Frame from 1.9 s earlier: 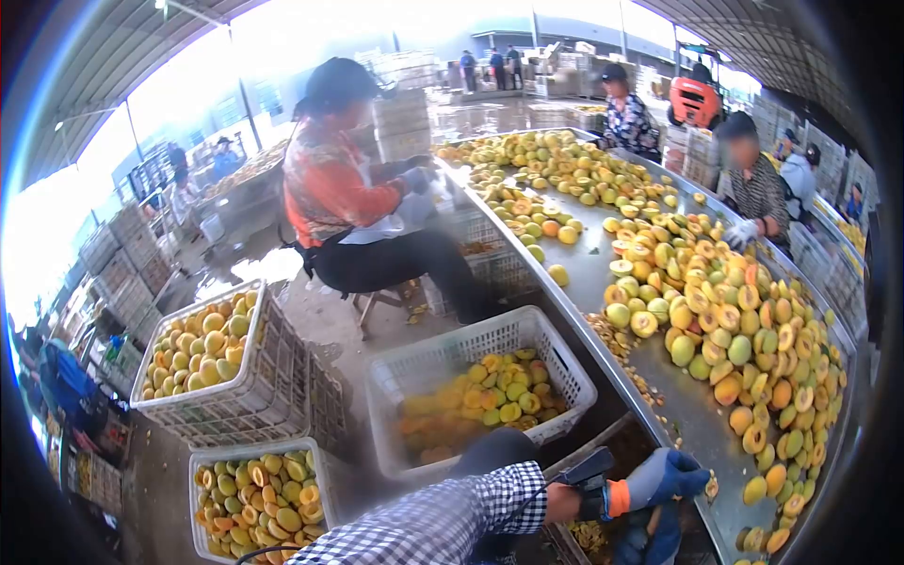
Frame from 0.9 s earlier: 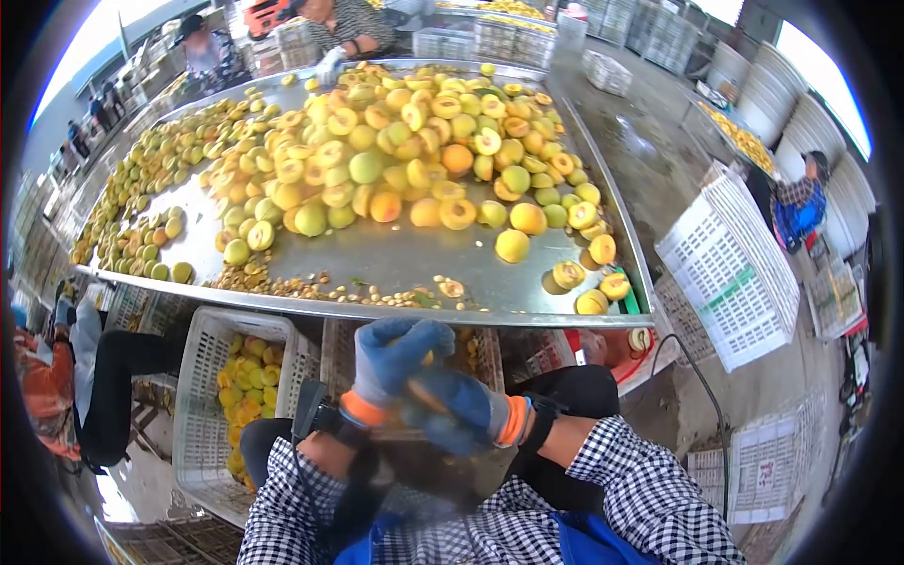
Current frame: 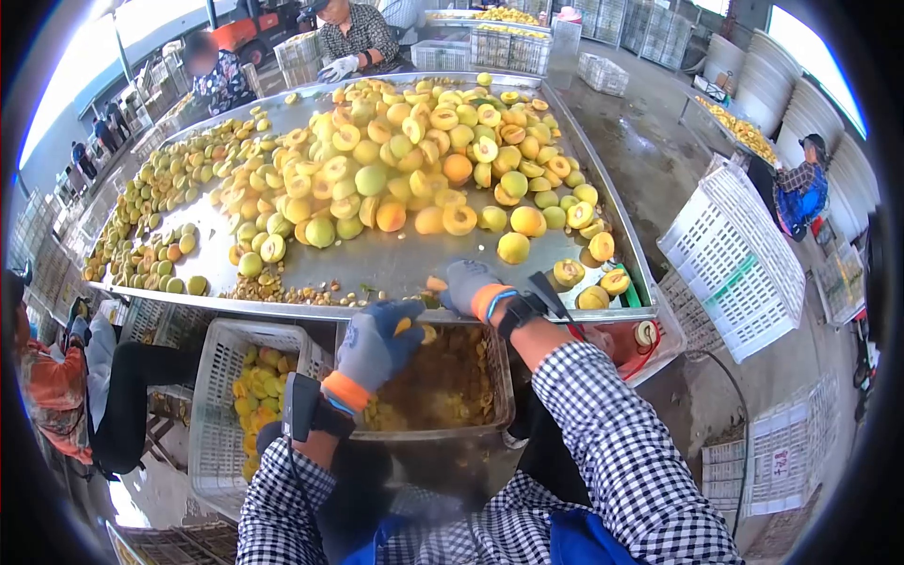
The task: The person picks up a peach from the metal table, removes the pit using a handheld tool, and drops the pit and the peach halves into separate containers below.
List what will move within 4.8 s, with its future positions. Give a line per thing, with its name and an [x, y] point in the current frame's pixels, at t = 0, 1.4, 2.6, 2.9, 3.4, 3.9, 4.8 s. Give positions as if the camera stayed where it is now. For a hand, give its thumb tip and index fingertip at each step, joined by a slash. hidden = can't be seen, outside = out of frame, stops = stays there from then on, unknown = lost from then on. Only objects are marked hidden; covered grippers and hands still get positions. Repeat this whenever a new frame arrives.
wooden-handled pitting tool: [435, 284] hidden [434, 274] [408, 288] [404, 302] [387, 315] [388, 322]
orange-yellow peach half: [527, 220] hidden [403, 261] [390, 303] [392, 306] [370, 316] [377, 317]
left hand: [411, 329]/[412, 305] [572, 237]/[576, 203] [393, 239]/[420, 228] [386, 300]/[393, 271] [387, 313]/[388, 286] [370, 295]/[376, 284] [375, 291]/[386, 291]
right hand: [443, 288]/[446, 280] [502, 311]/[498, 300] [437, 284]/[445, 275] [401, 301]/[408, 288] [395, 314]/[394, 299] [381, 327]/[401, 321] [382, 333]/[384, 330]

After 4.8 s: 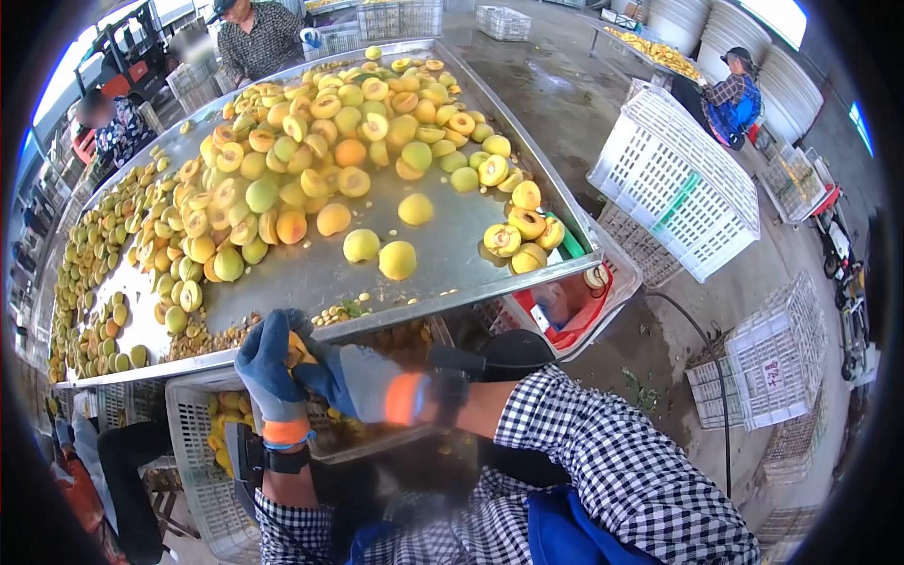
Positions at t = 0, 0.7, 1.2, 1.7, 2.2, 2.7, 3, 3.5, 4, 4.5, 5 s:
wooden-handled pitting tool: [301, 353] [295, 347] [303, 373] [313, 405] [337, 387] [385, 264] [399, 256] [342, 321] [327, 330] hidden hidden
orange-yellow peach half: [292, 349] [278, 343] [294, 359] [281, 350] [270, 342] hidden hidden hidden hidden hidden hidden
yellow-green peach half: [362, 246] [362, 246] [362, 246] [362, 246] [362, 246] [362, 246] [352, 244] [323, 320] [308, 335] [321, 333] hidden
left hand: [277, 325]/[291, 320] [263, 321]/[274, 309] [276, 329]/[289, 327] [301, 340]/[320, 343] [240, 322]/[264, 304] [325, 276]/[320, 239] [354, 239]/[363, 218] [331, 312]/[323, 289] [304, 324]/[306, 301] [303, 334]/[298, 313] [282, 336]/[291, 329]
right hand: [296, 369]/[303, 360] [282, 364]/[304, 352] [288, 383]/[307, 408] [303, 386]/[301, 420] [342, 404]/[350, 402] [381, 284]/[377, 283] [397, 264]/[400, 265] [338, 338]/[362, 324] [324, 346]/[346, 332] [315, 363]/[312, 357] [315, 379]/[311, 371]

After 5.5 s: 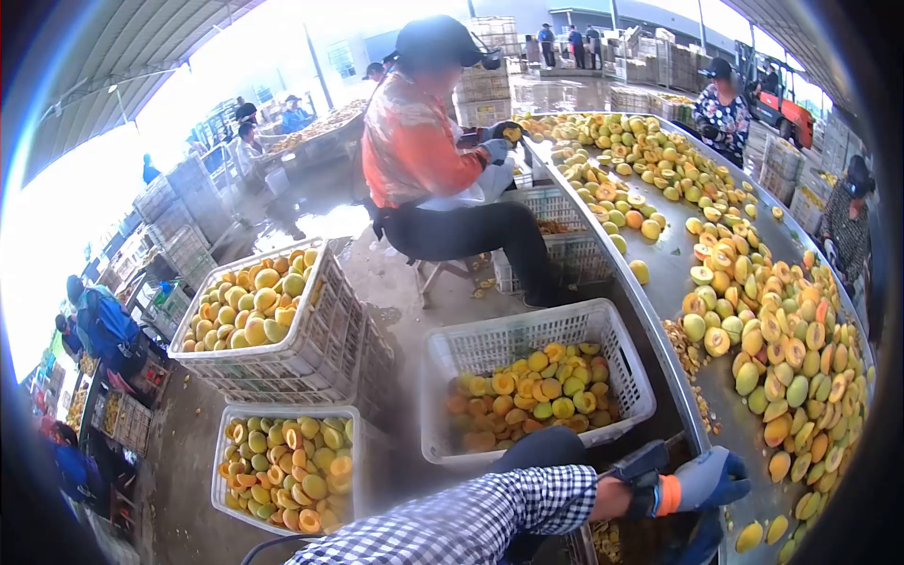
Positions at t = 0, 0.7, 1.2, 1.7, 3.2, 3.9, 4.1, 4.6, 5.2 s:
wooden-handled pitting tool: hidden [749, 505] [737, 521] [726, 521] [688, 544] [714, 563] [717, 549] hidden [754, 541]
yellow-green peach half: hidden [717, 505] [727, 495] [730, 507] hidden [745, 522] [740, 510] hidden hidden
yellow peach half: [750, 535] [750, 535] [750, 535] [750, 535] [750, 535] [750, 535] [750, 535] [750, 535] [753, 510]
left hand: [744, 483]/[737, 480] [737, 493]/[746, 490] [743, 494]/[753, 485] [748, 493]/[752, 495] [733, 514]/[725, 517] [768, 504]/[764, 520] [763, 492]/[766, 494] [750, 526]/[775, 508] [780, 504]/[780, 503]
right hand: [683, 502]/[686, 489] [728, 515]/[743, 496] [731, 524]/[729, 521] [725, 525]/[716, 518] [702, 520]/[672, 531] [729, 549]/outside [711, 555]/[699, 556] unknown

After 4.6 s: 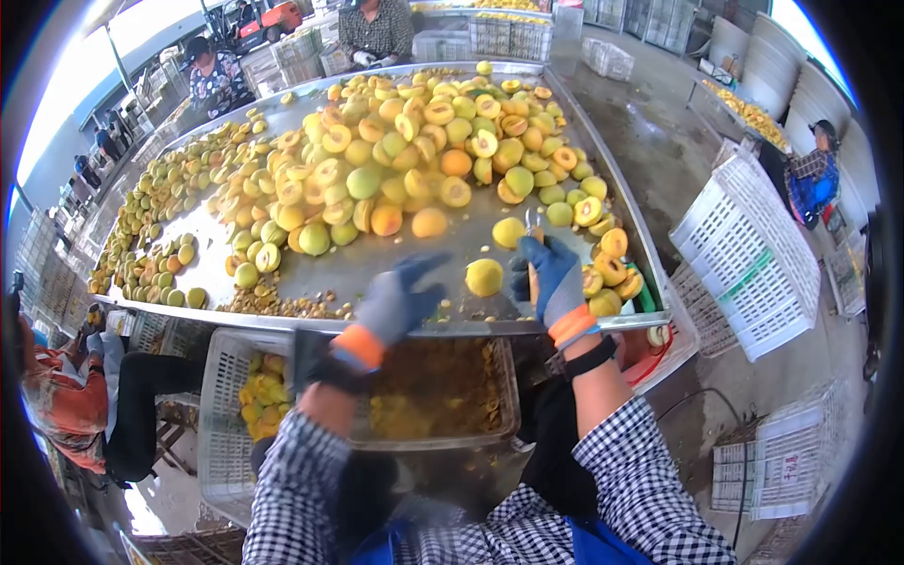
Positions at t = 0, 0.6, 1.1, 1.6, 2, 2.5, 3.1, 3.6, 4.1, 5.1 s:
wooden-handled pitting tool: [534, 254] [438, 304] [409, 303] [391, 295] [399, 305] [386, 319] [396, 325] [393, 341] [399, 349] [396, 348]
yellow peach half: [484, 277] [403, 295] [382, 322] [375, 309] [376, 319] [377, 325] [379, 326] [387, 327] [398, 330] [396, 330]
left hand: [432, 296]/[435, 257] [391, 272]/[416, 257] [380, 316]/[387, 291] [373, 295]/[378, 281] [369, 301]/[374, 284] [370, 295]/[381, 287] [371, 303]/[376, 291] [372, 291]/[385, 293] [393, 294]/[401, 299] [394, 293]/[407, 304]
right hand: [526, 237]/[519, 242] [442, 312]/[447, 302] [405, 322]/[409, 300] [382, 320]/[382, 299] [395, 323]/[400, 300] [386, 342]/[383, 314] [416, 343]/[415, 327] [387, 364]/[388, 345] [386, 376]/[385, 362] [381, 381]/[389, 382]

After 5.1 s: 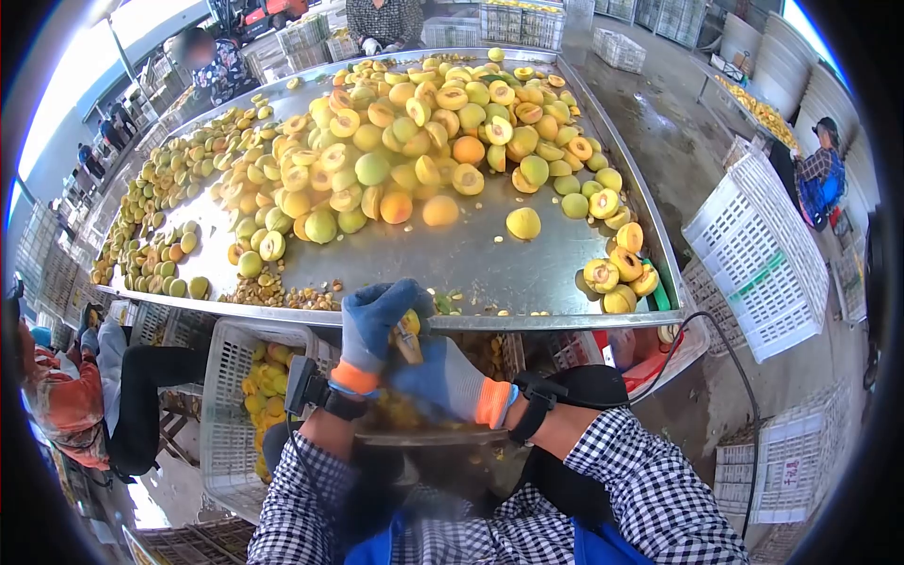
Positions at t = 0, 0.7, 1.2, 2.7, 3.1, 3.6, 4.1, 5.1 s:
wooden-handled pitting tool: [407, 345] [415, 346] [419, 354] [447, 361] [448, 347] [448, 327] [449, 305] [529, 228]
bunch of peach halves: [407, 136] [407, 136] [407, 136] [407, 136] [407, 136] [407, 136] [431, 131] [446, 250]
left hand: [405, 286]/[419, 298] [413, 285]/[427, 299] [427, 310]/[431, 311] [276, 355]/[278, 351] [402, 345]/[419, 317] [423, 346]/[431, 317] [453, 99]/[440, 74] [542, 159]/[546, 127]
right hand: [391, 379]/[399, 380] [409, 380]/[407, 372] [410, 389]/[412, 383] [451, 379]/[455, 357] [425, 363]/[420, 334] [445, 353]/[430, 334] [452, 324]/[443, 295] [527, 247]/[522, 222]

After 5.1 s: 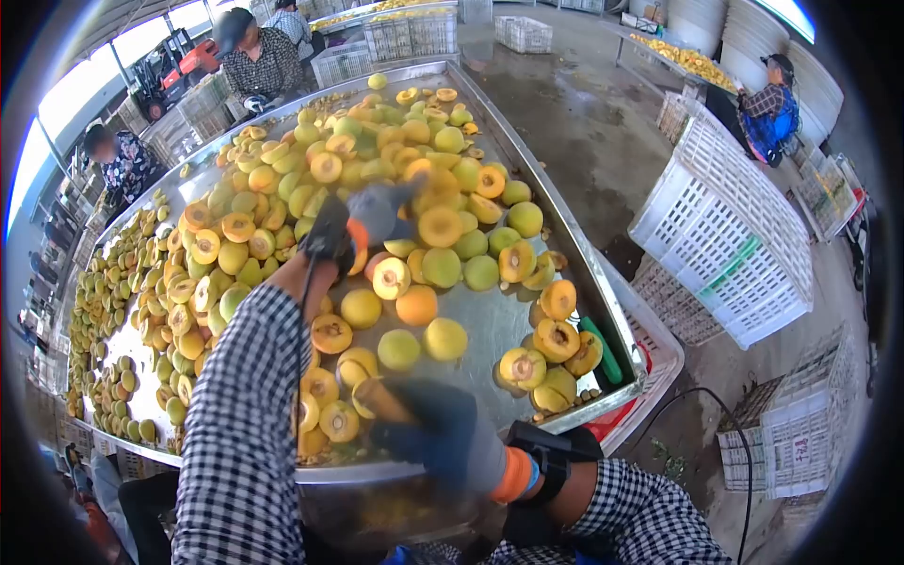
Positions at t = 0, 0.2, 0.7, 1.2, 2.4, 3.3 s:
wooden-handled pitting tool: [381, 400] [391, 396] [425, 391] [330, 493] [302, 532] [291, 531]
golden peach half: hidden hidden hidden [317, 517] [285, 534] [274, 535]
bunch of peach halves: [346, 360] [334, 364] [362, 385] [304, 426] stops
left hand: [422, 229]/[420, 181] [384, 294]/[376, 272] [380, 319]/[388, 298] [280, 501]/[312, 479] [254, 524]/[274, 503] [246, 525]/[259, 506]
right hand: [379, 435]/[374, 389] [390, 426]/[385, 392] [416, 420]/[410, 400] [334, 523]/[323, 498] [306, 548]/[320, 531] [289, 550]/[294, 517]

